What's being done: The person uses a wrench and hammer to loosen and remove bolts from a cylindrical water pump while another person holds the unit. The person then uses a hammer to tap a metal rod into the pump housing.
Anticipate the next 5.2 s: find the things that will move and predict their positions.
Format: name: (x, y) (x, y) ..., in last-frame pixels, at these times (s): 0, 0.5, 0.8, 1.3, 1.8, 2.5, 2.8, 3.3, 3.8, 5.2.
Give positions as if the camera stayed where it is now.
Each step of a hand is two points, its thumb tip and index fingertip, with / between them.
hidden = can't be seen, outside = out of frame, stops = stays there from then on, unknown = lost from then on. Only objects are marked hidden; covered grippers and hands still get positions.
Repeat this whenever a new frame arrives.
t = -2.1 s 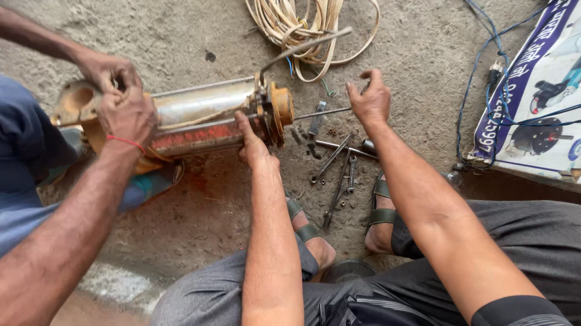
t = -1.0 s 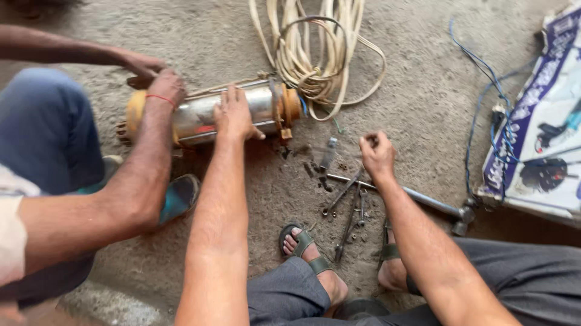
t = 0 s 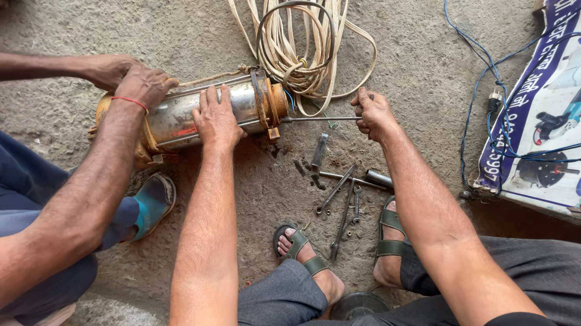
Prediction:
T-handle socket wrench: (327, 119) (325, 115) (323, 116) (323, 115) (315, 109) (323, 111) (318, 119) (317, 112) (312, 110) (312, 118)
left hand: (245, 135)/(222, 85) (245, 136)/(222, 86) (245, 135)/(222, 86) (245, 135)/(223, 86) (235, 124)/(224, 82) (272, 117)/(255, 89) (292, 108)/(291, 108) (307, 106)/(310, 109) (302, 105)/(303, 106) (295, 109)/(296, 110)
right hand: (362, 87)/(355, 104) (360, 85)/(353, 101) (361, 86)/(353, 103) (352, 90)/(352, 103) (343, 86)/(349, 90) (368, 105)/(359, 110) (353, 109)/(350, 100) (346, 108)/(352, 110) (338, 106)/(343, 106) (332, 116)/(332, 108)

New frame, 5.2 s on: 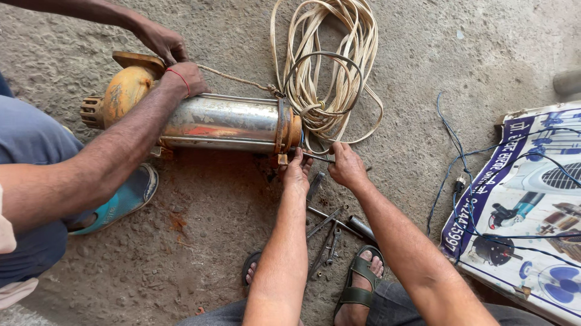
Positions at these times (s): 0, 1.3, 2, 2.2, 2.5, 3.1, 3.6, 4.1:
T-handle socket wrench: (324, 159) (359, 221) (383, 231) stops
steel-handled ball-peen hammer: (365, 230) (365, 230) (365, 230) (412, 296) (403, 279) (401, 279) (399, 272) (394, 262)
flat steel chisel: (315, 186) (315, 192) (326, 245) (328, 260) stops
left hand: (300, 145)/(299, 146) (312, 216)/(316, 195) (321, 260)/(322, 254) (323, 265)/(321, 256) (260, 190)/(254, 175) (203, 233)/(200, 199) (211, 212)/(204, 181) (229, 160)/(220, 120)
right hand: (332, 161)/(332, 154) (362, 221)/(366, 221) (337, 225)/(344, 217) (358, 235)/(368, 226) (374, 242)/(384, 229) (360, 234)/(370, 220) (357, 234)/(367, 219) (355, 232)/(365, 218)

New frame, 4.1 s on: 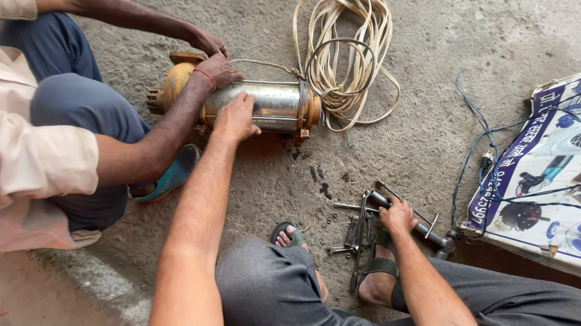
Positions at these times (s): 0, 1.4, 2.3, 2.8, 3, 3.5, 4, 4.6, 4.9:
cylindrical steel and orange water pump: (238, 104) (230, 123) (227, 167) (226, 169) (226, 169) (226, 169) (225, 163) stops
steel-handled ball-peen hammer: (413, 223) (406, 214) (413, 225) (419, 236) (420, 241) (414, 255) (421, 263) (361, 210) (345, 219)
left hand: (259, 134)/(252, 100) (263, 151)/(248, 113) (251, 194)/(246, 180) (299, 191)/(312, 176) (331, 169)/(340, 164) (289, 130)/(281, 116) (294, 144)/(297, 147) (315, 186)/(320, 193) (323, 194)/(325, 194)
right hand: (379, 208)/(388, 196) (290, 152)/(315, 119) (391, 218)/(399, 205) (388, 222)/(389, 209) (382, 227)/(383, 214) (382, 230)/(405, 238) (410, 239)/(435, 251) (345, 214)/(355, 211) (336, 223)/(340, 222)

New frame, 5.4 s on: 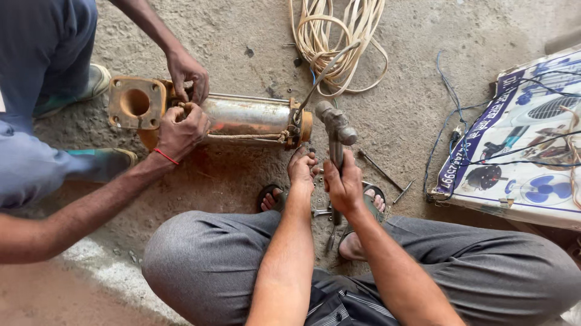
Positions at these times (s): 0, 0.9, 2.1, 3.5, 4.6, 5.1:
steel-handled ball-peen hammer: (336, 154) (336, 155) (338, 152) (337, 154) (347, 159) (367, 133)
left hand: (312, 156)/(305, 142) (314, 156)/(298, 136) (298, 160)/(301, 160) (305, 157)/(294, 141) (302, 156)/(295, 141) (312, 142)/(303, 142)
right hand: (325, 161)/(329, 161) (327, 150)/(335, 157) (326, 146)/(331, 158) (326, 147)/(333, 160) (329, 151)/(336, 163) (339, 131)/(348, 129)

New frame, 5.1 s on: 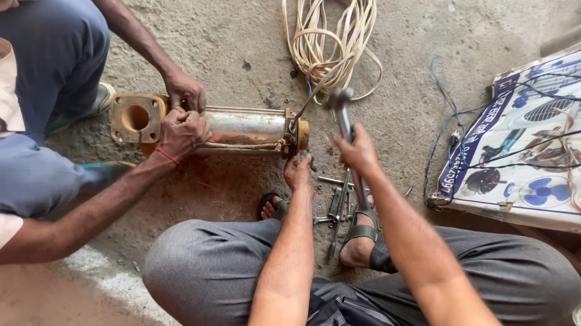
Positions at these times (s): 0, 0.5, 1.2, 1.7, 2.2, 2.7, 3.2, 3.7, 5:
steel-handled ball-peen hammer: (350, 140) (361, 98) (361, 101) (386, 158) (390, 179) (387, 161) stops
coil of cream power cable: (330, 45) (330, 45) (330, 45) (330, 45) (330, 45) (330, 45) (329, 48) (272, 17) (261, 49)
left hand: (310, 151)/(302, 151) (308, 143)/(300, 143) (309, 145)/(300, 145) (324, 163)/(318, 166) (293, 58)/(284, 56) (323, 135)/(308, 92) (287, 139)/(269, 93) (277, 126)/(260, 88) (283, 156)/(271, 114)
right hand: (335, 139)/(345, 137) (346, 104)/(348, 99) (346, 110)/(343, 108) (371, 157)/(376, 151) (383, 183)/(391, 178) (354, 115)/(357, 120) (332, 70)/(336, 69) (261, 53)/(253, 43) (288, 109)/(289, 105)

